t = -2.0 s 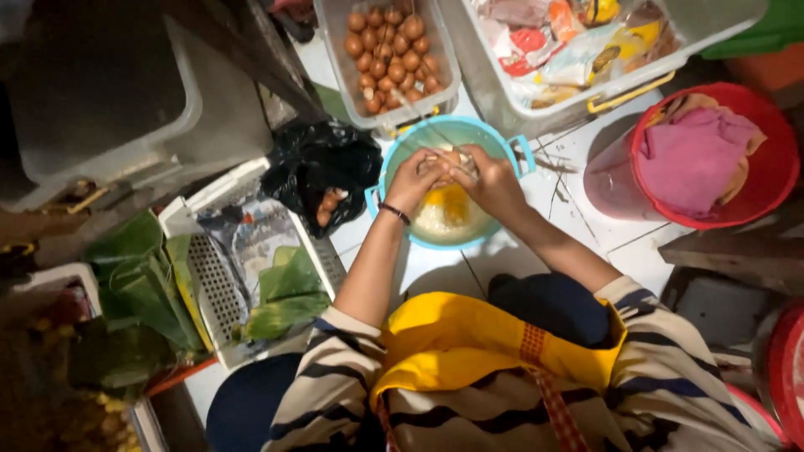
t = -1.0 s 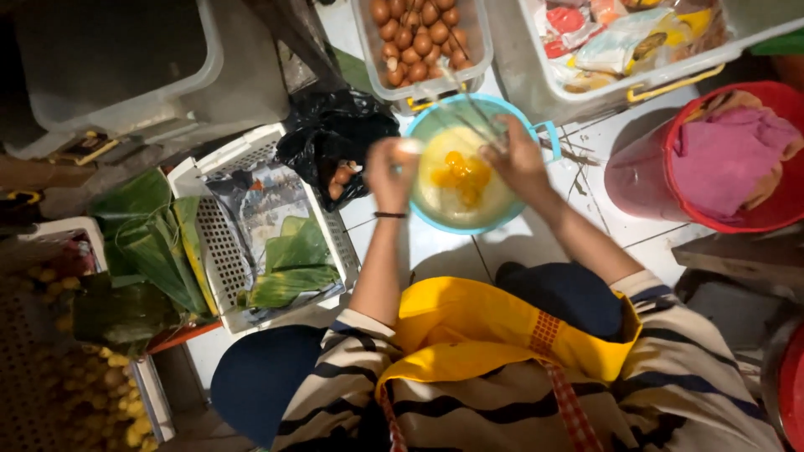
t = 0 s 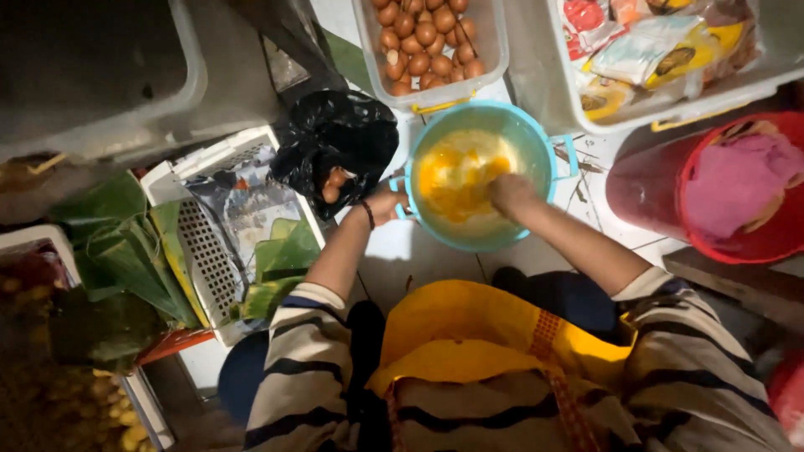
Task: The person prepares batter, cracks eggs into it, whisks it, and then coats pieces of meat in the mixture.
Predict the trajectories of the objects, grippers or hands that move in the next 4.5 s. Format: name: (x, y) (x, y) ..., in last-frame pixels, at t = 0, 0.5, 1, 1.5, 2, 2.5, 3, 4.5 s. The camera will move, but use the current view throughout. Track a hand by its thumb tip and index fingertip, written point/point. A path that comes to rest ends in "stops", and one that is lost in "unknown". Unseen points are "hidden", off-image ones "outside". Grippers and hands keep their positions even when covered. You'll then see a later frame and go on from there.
turquoise two-handled batter bowl: (481, 176) (471, 207) (270, 410) outside outside outside outside outside
metal tongs: (490, 187) (463, 242) (342, 337) outside outside outside outside outside
left hand: (415, 206)/(413, 183) (403, 265)/(400, 230) outside outside outside outside outside outside
right hand: (499, 191)/(502, 194) (474, 239)/(486, 237) (377, 356)/(364, 339) outside outside outside outside outside

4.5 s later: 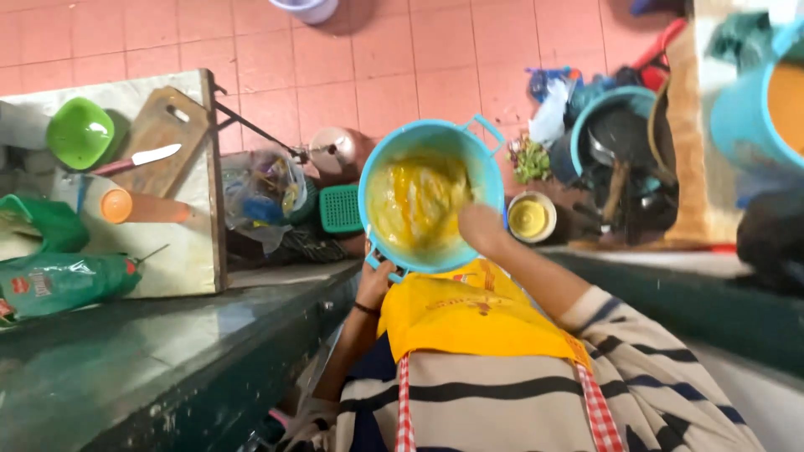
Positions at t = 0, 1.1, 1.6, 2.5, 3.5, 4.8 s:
turquoise two-handled batter bowl: (431, 196) (370, 15) outside outside outside outside
metal tongs: (457, 211) (389, 63) (333, 37) (252, 29) (140, 41) outside
left hand: (397, 265)/(368, 234) (364, 89)/(340, 79) (284, 37)/(265, 34) outside outside outside
right hand: (466, 214)/(466, 218) (385, 2)/(388, 7) outside outside outside outside

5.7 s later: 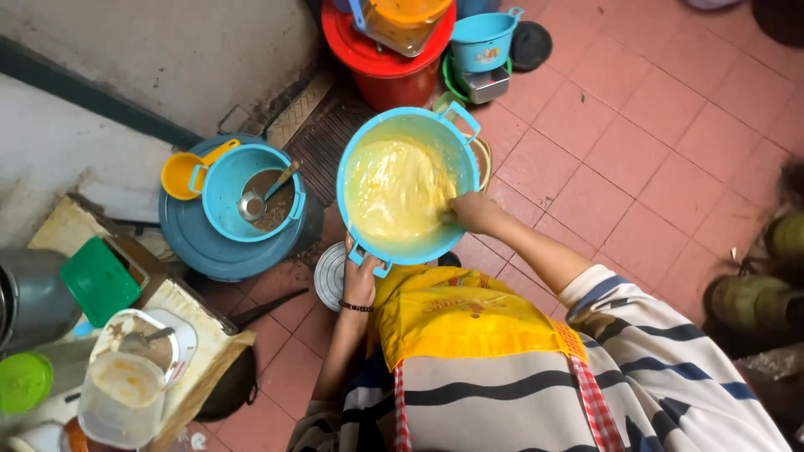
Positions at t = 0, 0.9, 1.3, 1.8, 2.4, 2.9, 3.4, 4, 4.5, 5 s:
turquoise two-handled batter bowl: (407, 186) (303, 86) (272, 74) (281, 84) (277, 39) (286, 33) (288, 31) (292, 41) (274, 38) (288, 71)
metal tongs: (445, 213) (350, 103) outside outside outside outside outside outside outside (276, 14)
blue plastic water dipper: (357, 10) (357, 10) (357, 10) (367, 11) outside outside outside outside outside outside
left hand: (381, 259)/(349, 230) (309, 162)/(266, 145) (279, 131)/(246, 128) (285, 138)/(252, 130) (280, 85)/(253, 83) (288, 81)/(265, 79) (289, 79)/(268, 74) (294, 90)/(270, 87) (280, 86)/(252, 81) (292, 121)/(269, 119)
right hand: (454, 210)/(455, 211) (376, 118)/(372, 109) (355, 40)/(355, 37) (351, 29)/(369, 21) outside outside outside outside (358, 20)/(375, 18) (334, 78)/(331, 73)

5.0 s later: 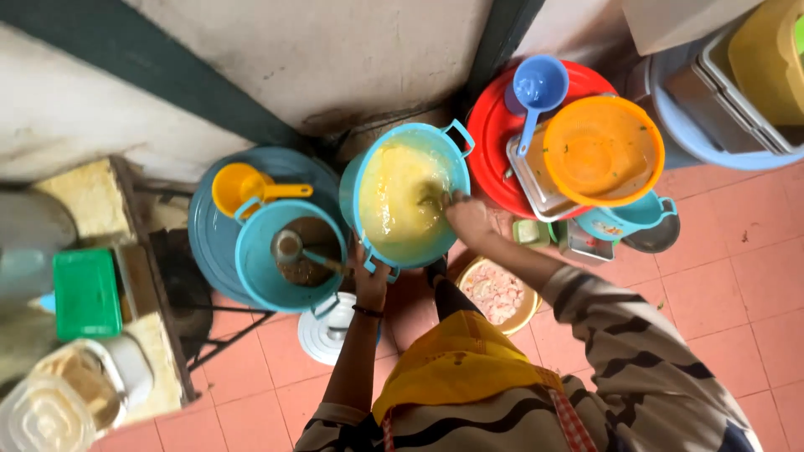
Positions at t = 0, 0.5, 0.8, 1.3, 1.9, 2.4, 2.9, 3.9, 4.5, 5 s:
turquoise two-handled batter bowl: (410, 196) (404, 331) (425, 373) (492, 439) outside (478, 438) outside outside outside outside
metal tongs: (437, 198) (413, 392) outside outside outside outside outside outside outside outside
left hand: (379, 257)/(357, 230) (384, 396)/(356, 364) (404, 440)/(377, 402) outside outside outside outside outside outside outside
right hand: (451, 208)/(451, 199) (433, 326)/(432, 323) (456, 386)/(454, 382) (495, 436)/(494, 428) (530, 437)/(532, 436) outside outside outside outside outside/(497, 447)

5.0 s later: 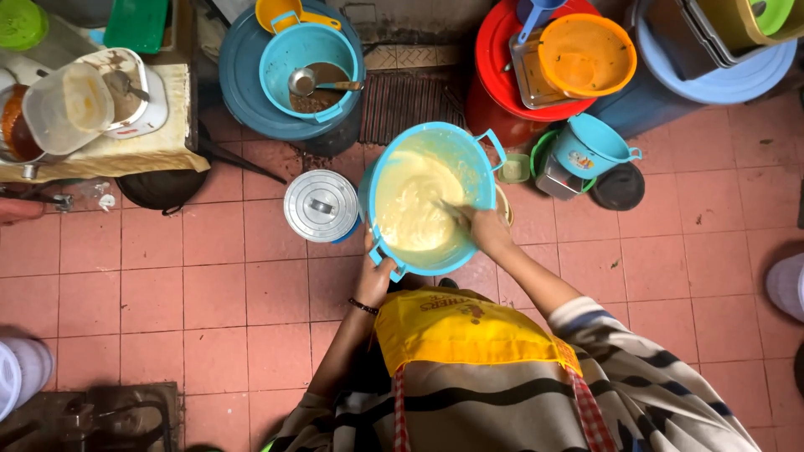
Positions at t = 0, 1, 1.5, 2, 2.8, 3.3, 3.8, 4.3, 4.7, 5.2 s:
turquoise two-handled batter bowl: (430, 198) (442, 199) (445, 197) (452, 194) (480, 199) (501, 198) (584, 222) (562, 244) (534, 255) (520, 251)
metal tongs: (452, 211) (477, 193) (484, 191) (467, 203) (494, 195) (475, 249) (546, 243) (561, 260) (518, 258) (506, 258)
left hand: (397, 258)/(371, 216) (404, 252)/(381, 209) (400, 251)/(382, 206) (406, 245)/(385, 206) (418, 253)/(420, 230) (441, 236)/(434, 202) (508, 243)/(513, 208) (514, 257)/(516, 236) (499, 261)/(505, 246) (461, 223)/(463, 218)
right hand: (455, 223)/(450, 216) (482, 213)/(477, 207) (485, 210)/(483, 206) (483, 220)/(478, 214) (501, 214)/(501, 219) (491, 251)/(496, 253) (556, 258)/(555, 261) (561, 265)/(559, 266) (521, 262)/(521, 265) (511, 262)/(512, 262)

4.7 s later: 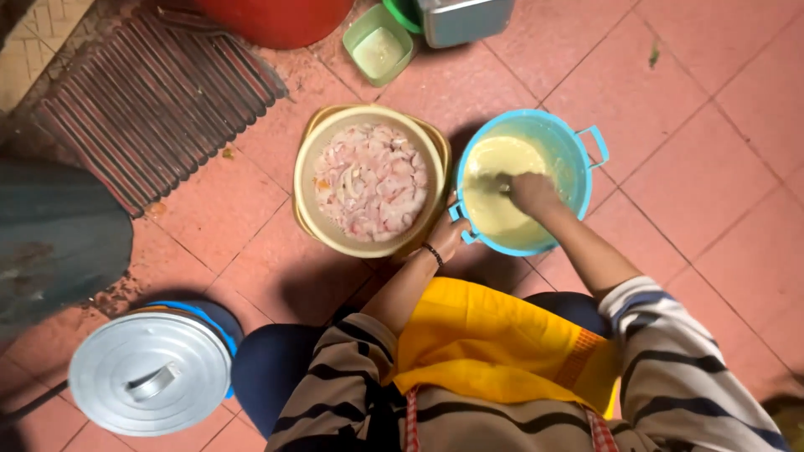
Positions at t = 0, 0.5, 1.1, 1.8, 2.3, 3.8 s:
turquoise two-handled batter bowl: (524, 182) (492, 195) stops
metal tongs: (498, 183) (481, 189) (476, 194) (486, 190) (490, 168) (404, 193)
cream colander of raw meat: (369, 181) (369, 181) (355, 176) (356, 167) (352, 164) (360, 187)
left hand: (473, 225)/(463, 189) (372, 204)/(369, 193) (305, 176)/(307, 175) (286, 163)/(275, 159) (283, 170)/(271, 163) (301, 187)/(292, 193)
right hand: (508, 188)/(511, 188) (493, 191)/(494, 189) (494, 207)/(496, 198) (506, 195)/(507, 190) (505, 191)/(507, 180) (417, 198)/(429, 195)

